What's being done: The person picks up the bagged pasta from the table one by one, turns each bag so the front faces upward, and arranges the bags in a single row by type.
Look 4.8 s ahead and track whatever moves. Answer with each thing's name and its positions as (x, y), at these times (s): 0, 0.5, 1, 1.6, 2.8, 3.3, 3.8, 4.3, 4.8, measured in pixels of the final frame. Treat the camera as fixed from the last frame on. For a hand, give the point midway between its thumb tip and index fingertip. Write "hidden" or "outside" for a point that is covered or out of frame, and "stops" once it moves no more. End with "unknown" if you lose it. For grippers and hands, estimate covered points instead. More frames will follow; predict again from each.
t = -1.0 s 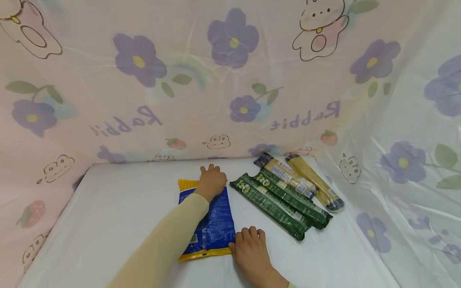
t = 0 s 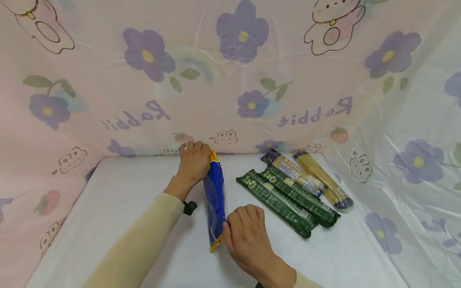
blue and yellow orecchiette bag: (215, 198) (215, 198) (214, 196) (207, 200) (195, 206) (195, 208) (193, 208) (185, 207) (154, 207)
left hand: (209, 153) (205, 153) (206, 154) (194, 159) (175, 172) (180, 176) (219, 197) (209, 198) (175, 198)
right hand: (230, 225) (227, 220) (220, 222) (219, 220) (222, 225) (232, 222) (284, 199) stops

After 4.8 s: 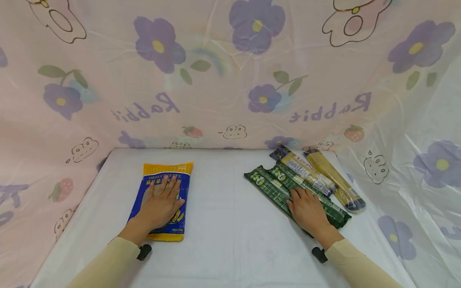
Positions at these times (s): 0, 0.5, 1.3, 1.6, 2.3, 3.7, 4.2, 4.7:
blue and yellow orecchiette bag: (161, 200) (132, 203) (117, 203) (113, 206) stops
green and red Olivoilà spaghetti bag: (285, 200) (285, 200) (285, 200) (283, 201) (237, 212) (238, 191) (241, 184) (240, 186)
left hand: (182, 192) (152, 193) (138, 193) (152, 189) (231, 189) (244, 143) (242, 140) (236, 141)
right hand: (292, 198) (291, 198) (290, 200) (286, 201) (237, 217) (250, 230) (249, 221) (251, 210)

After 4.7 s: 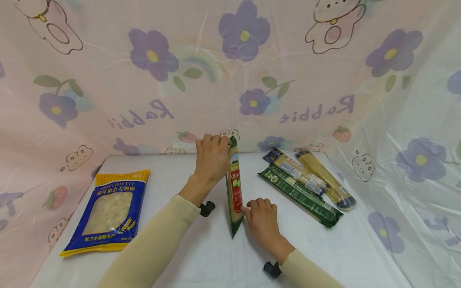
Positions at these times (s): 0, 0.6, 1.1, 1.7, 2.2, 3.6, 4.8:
green and red Olivoilà spaghetti bag: (235, 188) (226, 196) (222, 202) (221, 208) (220, 207) (160, 209) (160, 204)
green and red Olivoilà spaghetti bag: (300, 195) (300, 195) (300, 195) (300, 195) (300, 195) (299, 195) (225, 209)
left hand: (230, 145) (213, 151) (209, 159) (213, 175) (235, 204) (174, 206) (225, 182)
right hand: (246, 211) (239, 219) (235, 222) (252, 210) (292, 191) (289, 192) unknown

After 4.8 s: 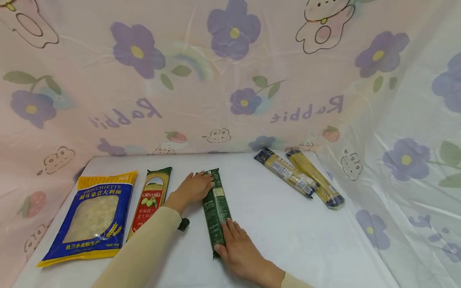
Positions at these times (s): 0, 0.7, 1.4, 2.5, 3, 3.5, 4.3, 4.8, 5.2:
green and red Olivoilà spaghetti bag: (216, 211) (217, 213) (233, 184) (219, 190) (211, 202) (205, 210) stops
left hand: (216, 183) (218, 166) (232, 143) (208, 148) (198, 156) (194, 165) (200, 180) (219, 207) (216, 208)

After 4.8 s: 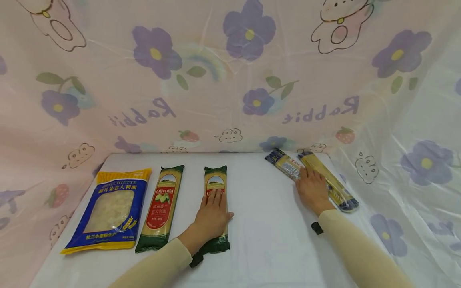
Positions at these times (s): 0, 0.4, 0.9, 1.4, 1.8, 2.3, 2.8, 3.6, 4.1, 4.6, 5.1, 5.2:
green and red Olivoilà spaghetti bag: (215, 208) (213, 208) (203, 206) (192, 204) stops
clear spaghetti bag with navy ends: (295, 173) (296, 174) (291, 175) (274, 184) (248, 197) (234, 209) (235, 210) (239, 194) (246, 182) (242, 182) (234, 183) (234, 182)
right hand: (301, 177) (304, 177) (297, 181) (276, 193) (248, 209) (245, 226) (247, 235) (247, 226) (252, 215) (243, 217) (244, 209) (243, 210)

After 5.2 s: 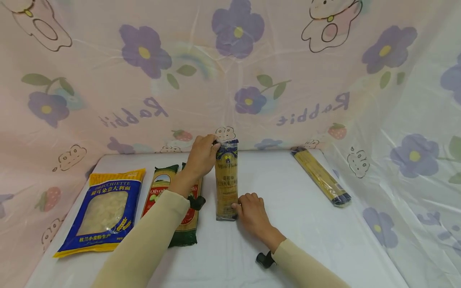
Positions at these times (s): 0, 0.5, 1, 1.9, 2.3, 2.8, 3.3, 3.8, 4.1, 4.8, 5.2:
clear spaghetti bag with navy ends: (227, 181) (225, 182) (223, 183) (221, 197) (218, 202) (219, 201) (216, 203) hidden hidden hidden (215, 205)
clear spaghetti bag with navy ends: (321, 176) (321, 176) (321, 176) (321, 176) (321, 176) (321, 176) (320, 176) (318, 177) (312, 178) (280, 190) (256, 200)
left hand: (221, 144) (218, 144) (214, 144) (212, 156) (212, 157) (232, 190) (229, 196) unknown
right hand: (238, 208) (236, 210) (236, 215) (235, 228) (232, 227) (253, 207) (307, 176) (322, 179) (314, 183) (274, 203) (249, 217)

